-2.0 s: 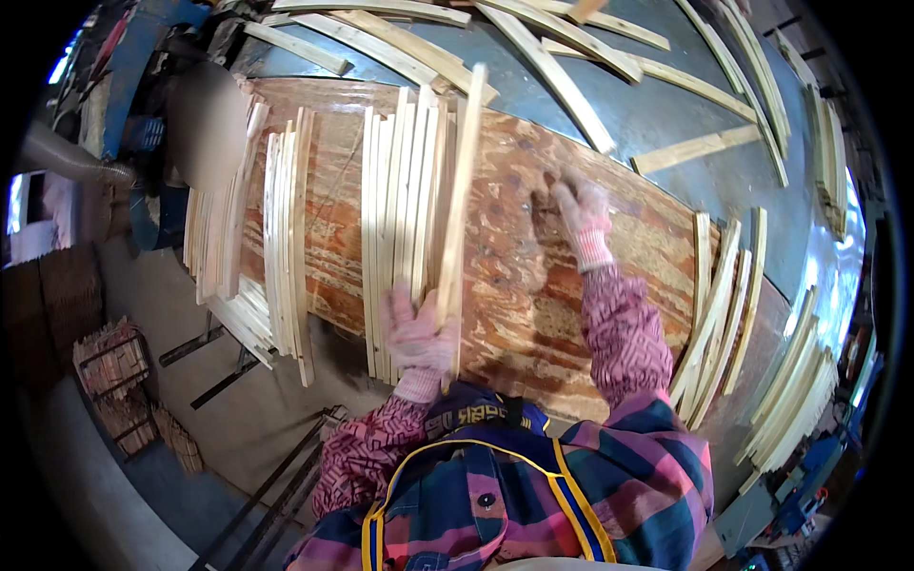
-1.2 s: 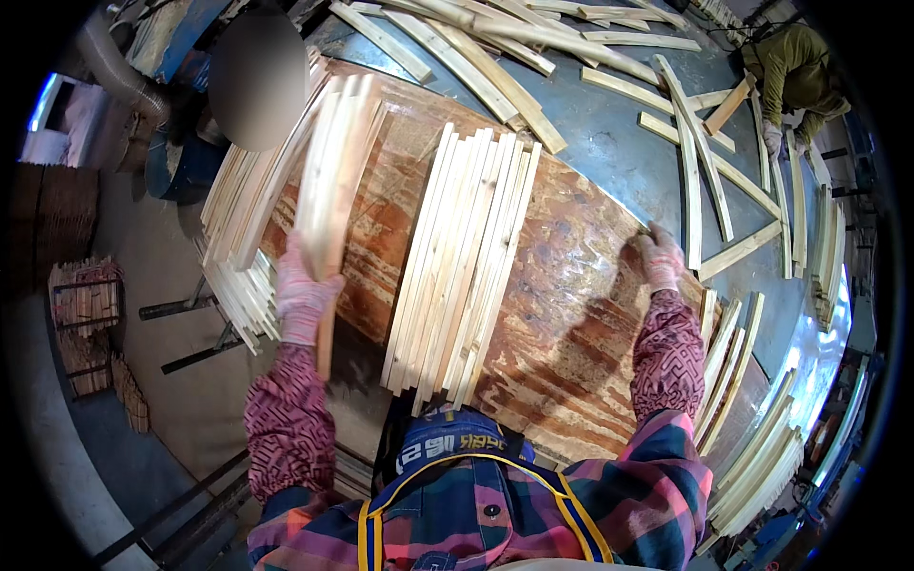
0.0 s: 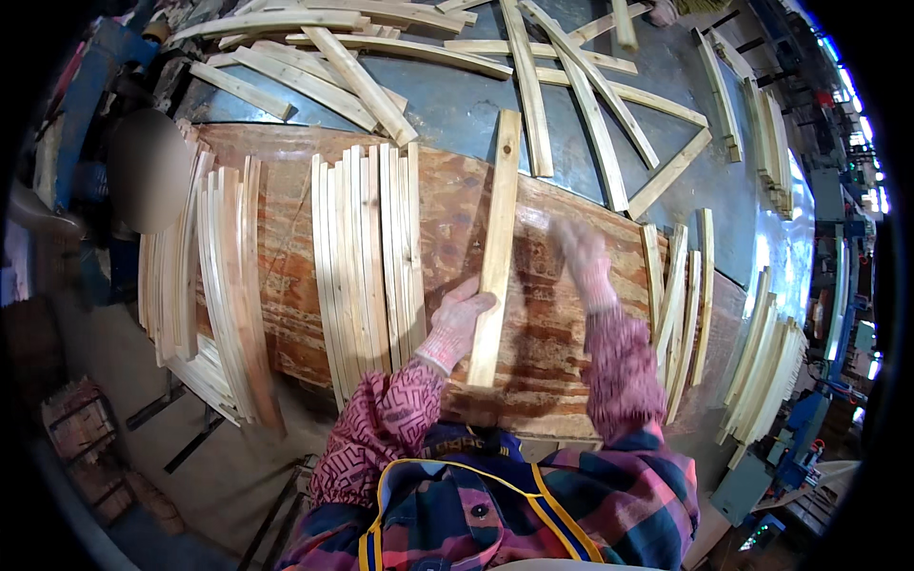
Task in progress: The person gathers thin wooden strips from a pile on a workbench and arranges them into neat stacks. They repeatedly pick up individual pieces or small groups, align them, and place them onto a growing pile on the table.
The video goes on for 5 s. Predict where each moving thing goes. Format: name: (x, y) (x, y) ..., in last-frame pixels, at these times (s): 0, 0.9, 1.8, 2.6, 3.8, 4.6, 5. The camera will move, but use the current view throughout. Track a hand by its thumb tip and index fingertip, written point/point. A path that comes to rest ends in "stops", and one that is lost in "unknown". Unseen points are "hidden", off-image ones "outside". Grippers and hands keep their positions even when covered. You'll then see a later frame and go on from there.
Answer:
pale wooden strip: (496, 246) (413, 268) hidden hidden hidden hidden hidden
pale wooden strip: (527, 83) (439, 216) (439, 268) hidden hidden hidden hidden
pale wooden strip: hidden (422, 79) (464, 229) (303, 286) (302, 290) hidden hidden
pale wooden strip: (360, 83) (360, 83) (360, 83) (360, 83) (276, 237) (240, 289) hidden
pale wooden strip: hidden hidden (409, 69) (409, 69) (498, 148) (481, 260) (235, 263)
left hand: (498, 298)/(496, 281) (464, 305)/(457, 288) (476, 284)/(479, 271) (323, 378)/(307, 360) (305, 349)/(282, 330) (337, 360)/(317, 337) (269, 257)/(258, 242)
right hand: (553, 238)/(553, 235) (492, 306)/(486, 290) (512, 285)/(509, 276) (437, 203)/(441, 198) (529, 188)/(522, 186) (484, 334)/(486, 313) (419, 226)/(396, 185)

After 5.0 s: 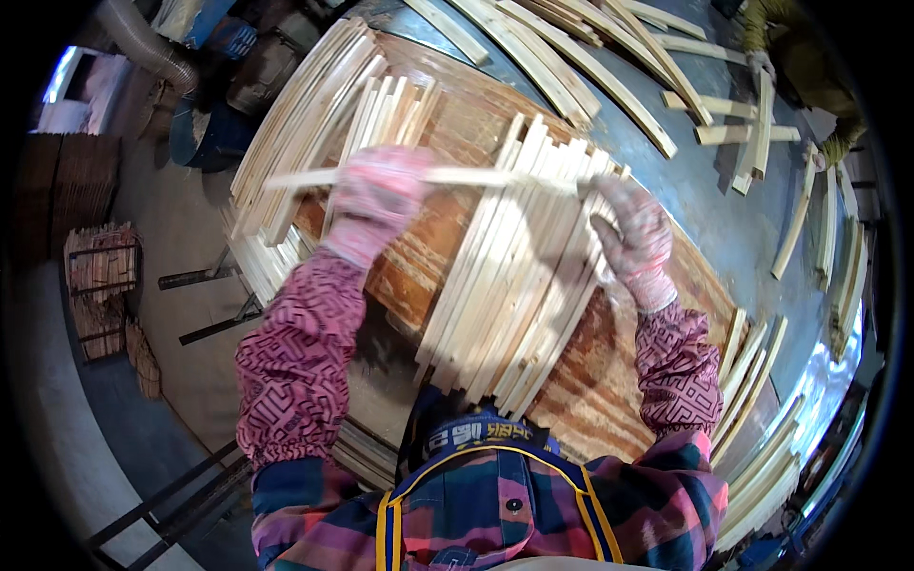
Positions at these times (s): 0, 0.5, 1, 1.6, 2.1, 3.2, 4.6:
pale wooden strip: (436, 177) (246, 122) (231, 150) hidden hidden hidden hidden
pale wooden strip: (446, 26) outside (414, 36) (477, 217) (483, 272) hidden hidden
pale wooden strip: hidden outside outside (524, 3) (490, 122) (219, 290) (235, 271)
pale wooden strip: hidden hidden hidden hidden (561, 39) (461, 90) (430, 163)
left hand: (431, 182)/(422, 162) (265, 199)/(239, 180) (386, 133)/(401, 96) (451, 330)/(436, 293) (519, 211)/(516, 186) (259, 320)/(260, 314) (276, 280)/(269, 275)
right hand: (597, 220)/(602, 176) (506, 59)/(505, 33) (491, 66)/(478, 68) (573, 66)/(578, 56) (576, 152)/(577, 129) (487, 151)/(483, 156) (446, 254)/(480, 222)

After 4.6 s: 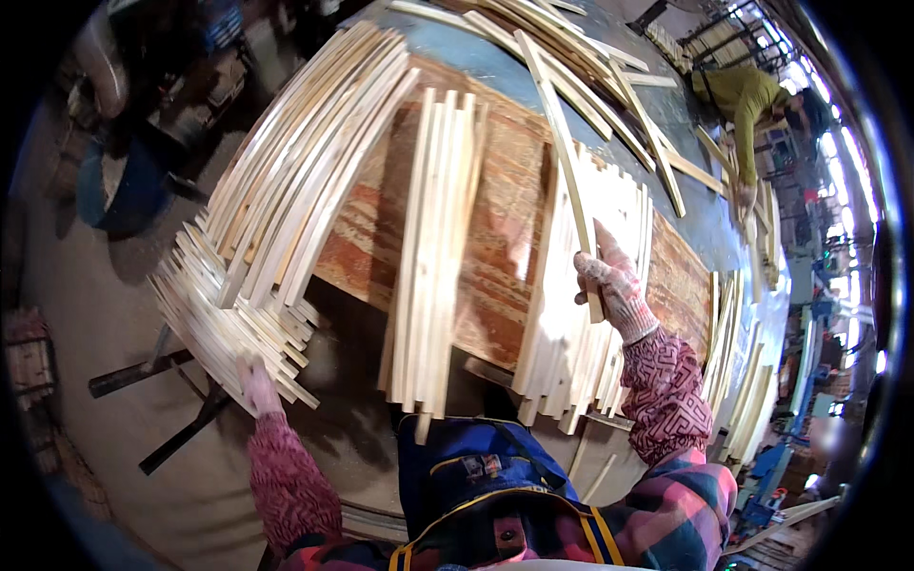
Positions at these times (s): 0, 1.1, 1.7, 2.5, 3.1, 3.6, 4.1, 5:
pale wooden strip: (567, 168) (537, 225) (543, 239) (543, 239) hidden hidden hidden hidden
pale wooden strip: hidden (675, 177) (689, 194) (457, 198) (563, 220) hidden hidden hidden
pale wooden strip: hidden (603, 114) (603, 114) (663, 212) (661, 254) (641, 259) (599, 209) (460, 184)
left hand: (257, 355)/(246, 349) (529, 289)/(500, 264) (645, 269)/(634, 263) (410, 319)/(373, 264) (676, 297)/(660, 289) (642, 270)/(651, 298) (616, 290)/(594, 283) (527, 228)/(521, 187)
right hand: (587, 251)/(586, 228) (642, 197)/(649, 199) (660, 201)/(653, 192) (677, 285)/(676, 278) (662, 324)/(660, 327) (725, 300)/(721, 308) (726, 379)/(722, 379) (601, 160)/(601, 144)

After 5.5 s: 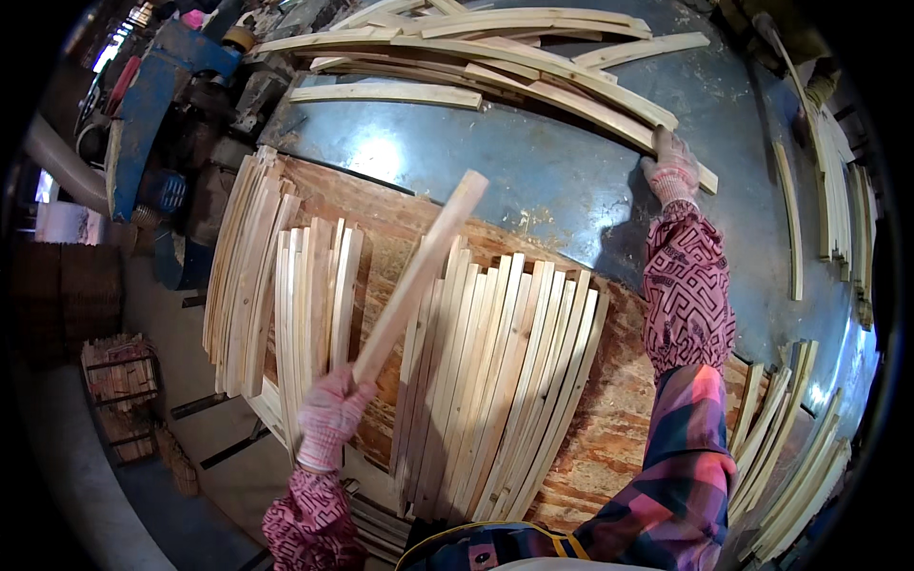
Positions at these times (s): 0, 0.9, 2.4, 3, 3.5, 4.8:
pale wooden strip: (417, 278) (213, 446) (220, 422) hidden hidden hidden
pale wooden strip: (600, 114) (374, 345) (449, 386) hidden hidden hidden
stack of pale wooden strips: (493, 378) (493, 378) (493, 378) (493, 378) (503, 424) (530, 433)
left hand: (368, 385)/(361, 373) (243, 463)/(244, 460) (257, 456)/(247, 444) (388, 367)/(369, 339) (446, 382)/(441, 354) (433, 452)/(440, 428)
right hand: (641, 152)/(649, 132) (374, 372)/(391, 366) (546, 468)/(587, 456) (598, 400)/(605, 389) (570, 402)/(623, 395) (570, 513)/(578, 492)

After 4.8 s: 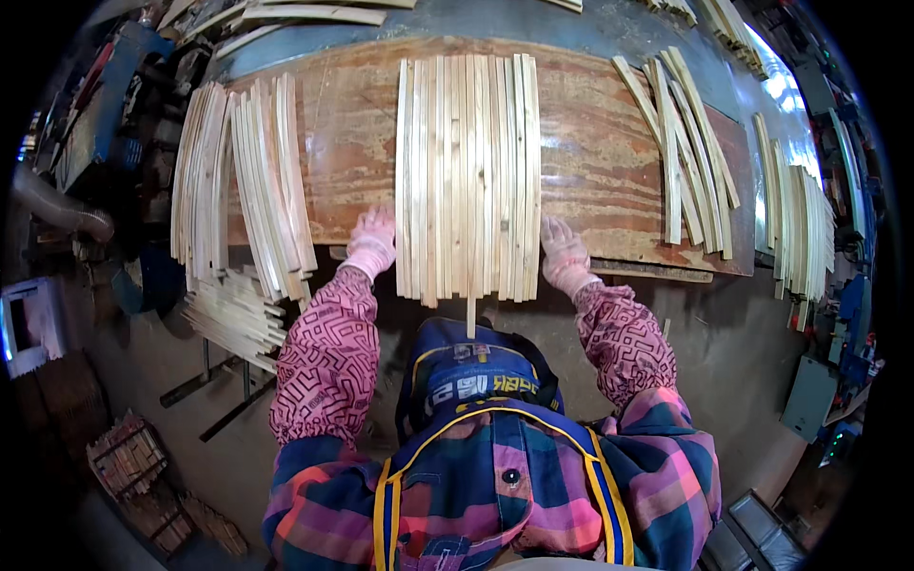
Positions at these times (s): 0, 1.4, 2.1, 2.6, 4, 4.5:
stack of pale wooden strips: (467, 178) (473, 178) (450, 183) (466, 186) (554, 159) (565, 134)
pale wooden strip: hidden hidden (525, 129) (561, 192) (433, 199) (307, 151)
left hand: (391, 233)/(389, 212) (417, 254)/(398, 234) (386, 252)/(390, 247) (409, 199)/(393, 192) (426, 214)/(421, 205) (318, 190)/(315, 185)
right hand: (552, 247)/(543, 216) (476, 343)/(502, 296) (513, 207)/(518, 187) (544, 247)/(563, 226) (537, 155)/(545, 123) (434, 181)/(441, 161)

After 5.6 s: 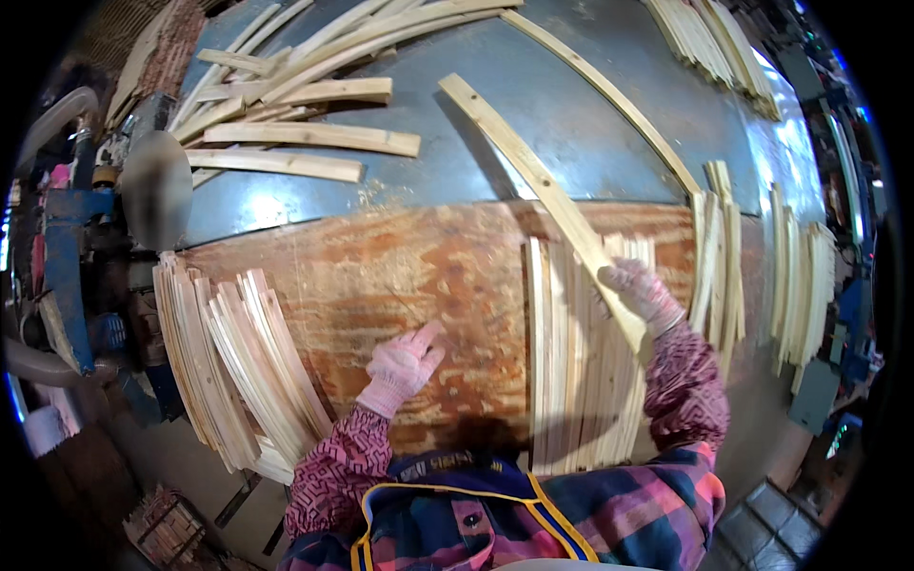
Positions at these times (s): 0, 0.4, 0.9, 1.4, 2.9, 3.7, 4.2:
pale wooden strip: (546, 193) (476, 279) (325, 317) (345, 329) (321, 352) stops
pale wooden strip: hidden hidden hidden hidden (370, 307) (311, 297) (311, 297)
pale wooden strip: hidden hidden hidden hidden (324, 146) (303, 213) (304, 275)
pale wooden strip: hidden hidden hidden hidden hidden (305, 99) (351, 156)
left hand: (441, 354)/(436, 324) (442, 327)/(438, 296) (319, 318)/(306, 308) (323, 301)/(301, 298) (376, 357)/(347, 339) (319, 263)/(358, 251) (368, 341)/(354, 332)
right hand: (603, 272)/(597, 269) (479, 283)/(461, 303) (363, 241)/(370, 213) (367, 179)/(362, 145) (397, 340)/(392, 319) (369, 168)/(379, 142) (439, 228)/(435, 217)

